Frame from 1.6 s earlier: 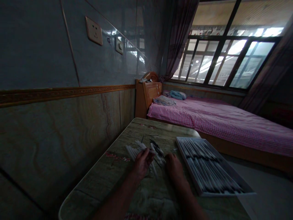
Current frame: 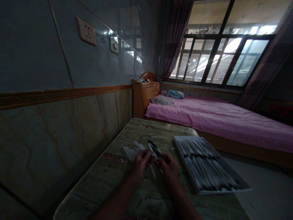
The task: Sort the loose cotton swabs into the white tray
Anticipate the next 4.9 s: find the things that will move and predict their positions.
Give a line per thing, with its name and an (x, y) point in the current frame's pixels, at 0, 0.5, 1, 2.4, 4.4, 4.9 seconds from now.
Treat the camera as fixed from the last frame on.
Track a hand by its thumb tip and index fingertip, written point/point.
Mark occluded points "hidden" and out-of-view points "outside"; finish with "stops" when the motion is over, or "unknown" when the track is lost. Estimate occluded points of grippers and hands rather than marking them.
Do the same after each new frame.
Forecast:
translucent white pen-like stick: (153, 155) (153, 154) (153, 154) (154, 157) (154, 156) (161, 146)

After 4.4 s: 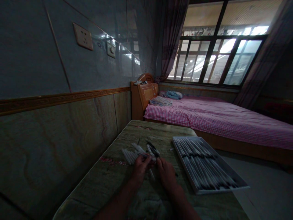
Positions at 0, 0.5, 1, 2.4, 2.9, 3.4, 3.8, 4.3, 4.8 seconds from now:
translucent white pen-like stick: (152, 157) (159, 147) (173, 145) (154, 150) (149, 156) (150, 156) (150, 156) (147, 156) (146, 157)
left hand: (152, 156)/(149, 157) (152, 157)/(149, 152) (156, 155)/(159, 156) (143, 152)/(143, 147) (143, 152)/(141, 151) (142, 152)/(141, 150) (143, 153)/(142, 152) (142, 152)/(140, 151) (142, 151)/(140, 150)
right hand: (158, 159)/(155, 164) (163, 154)/(160, 160) (172, 152)/(169, 156) (160, 159)/(157, 156) (159, 160)/(156, 158) (160, 162)/(156, 160) (160, 163)/(156, 159) (154, 166)/(151, 160) (151, 160)/(153, 168)

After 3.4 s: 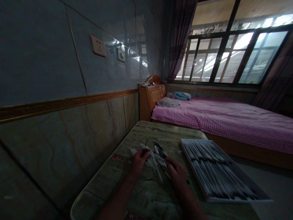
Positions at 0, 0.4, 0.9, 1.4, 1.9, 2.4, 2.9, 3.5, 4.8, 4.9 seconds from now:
translucent white pen-like stick: (157, 156) (158, 157) (155, 157) (154, 158) (183, 140) (211, 152) hidden hidden hidden hidden
translucent white pen-like stick: (158, 171) (158, 171) (158, 171) (158, 171) (158, 171) (158, 171) (158, 171) (157, 157) (148, 157) (147, 156)
left hand: (150, 152)/(148, 150) (150, 154)/(150, 152) (149, 152)/(148, 151) (149, 152)/(148, 151) (146, 150)/(145, 148) (149, 152)/(147, 150) (141, 151)/(142, 149) (152, 156)/(154, 155) (148, 152)/(146, 154) (147, 151)/(145, 154)
right hand: (168, 164)/(164, 161) (168, 164)/(164, 161) (162, 167)/(158, 161) (159, 161)/(160, 169) (186, 149)/(184, 150) (217, 154)/(215, 155) (182, 152)/(180, 152) (163, 169)/(163, 171) (171, 178)/(168, 177) (170, 176)/(168, 174)

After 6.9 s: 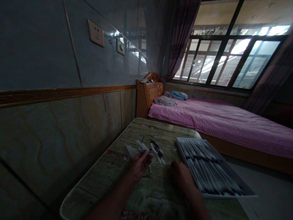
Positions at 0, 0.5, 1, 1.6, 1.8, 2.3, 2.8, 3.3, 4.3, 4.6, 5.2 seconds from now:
translucent white pen-like stick: (147, 154) (155, 158) (155, 158) (155, 159) (155, 159) (155, 159) (155, 158) (156, 158) (156, 160) stops
left hand: (148, 152)/(147, 153) (153, 155)/(151, 155) (154, 155)/(152, 155) (154, 157)/(151, 155) (154, 157)/(151, 156) (154, 157)/(151, 156) (153, 155)/(150, 155) (154, 155)/(151, 155) (155, 158)/(152, 157) stops
right hand: (175, 168)/(171, 168) (161, 162)/(162, 160) (161, 160)/(162, 160) (164, 163)/(162, 163) (164, 164)/(161, 163) (163, 164)/(160, 165) (161, 164)/(159, 160) (162, 162)/(161, 160) (164, 162)/(161, 163) (163, 162)/(161, 163) (164, 162)/(162, 166)

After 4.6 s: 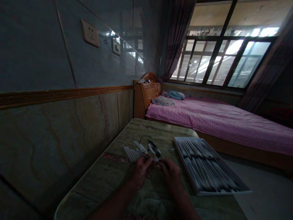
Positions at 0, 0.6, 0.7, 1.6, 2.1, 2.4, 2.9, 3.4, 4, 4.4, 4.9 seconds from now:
translucent white pen-like stick: (154, 161) (154, 161) (155, 161) (154, 160) (155, 161) (154, 161) (154, 154) (164, 148) stops
left hand: (153, 157)/(150, 157) (153, 158)/(151, 157) (154, 158)/(151, 158) (154, 158)/(151, 158) (155, 159)/(152, 159) (155, 160)/(152, 159) (156, 161)/(153, 160) (149, 159)/(151, 156) (155, 153)/(159, 154) (153, 157)/(158, 157) (156, 155)/(156, 154)
right hand: (161, 162)/(159, 163) (162, 162)/(160, 166) (161, 162)/(160, 167) (160, 161)/(159, 167) (161, 162)/(159, 169) (160, 164)/(157, 167) (156, 163)/(157, 170) (169, 156)/(167, 163) (171, 155)/(168, 161) (170, 155)/(167, 161) (169, 155)/(166, 161)

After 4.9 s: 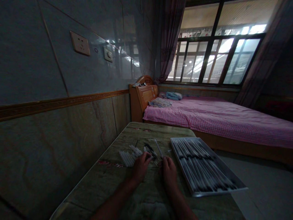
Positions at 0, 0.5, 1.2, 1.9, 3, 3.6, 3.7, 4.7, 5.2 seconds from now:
translucent white pen-like stick: (159, 149) (145, 159) (145, 160) (145, 157) (204, 169) hidden hidden hidden hidden
translucent white pen-like stick: hidden hidden hidden hidden hidden hidden hidden (144, 152) (139, 156)
left hand: (152, 158)/(152, 157) (134, 150)/(133, 149) (138, 152)/(137, 151) (136, 150)/(136, 147) (131, 151)/(133, 149) (123, 150)/(127, 151) (123, 150)/(126, 151) (140, 153)/(142, 153) (139, 152)/(140, 155)
right hand: (164, 157)/(161, 163) (152, 169)/(149, 164) (152, 171)/(149, 167) (147, 165)/(150, 171) (208, 177)/(209, 179) (157, 162)/(154, 161) (155, 160)/(153, 159) (148, 161)/(148, 163) (161, 163)/(161, 164)

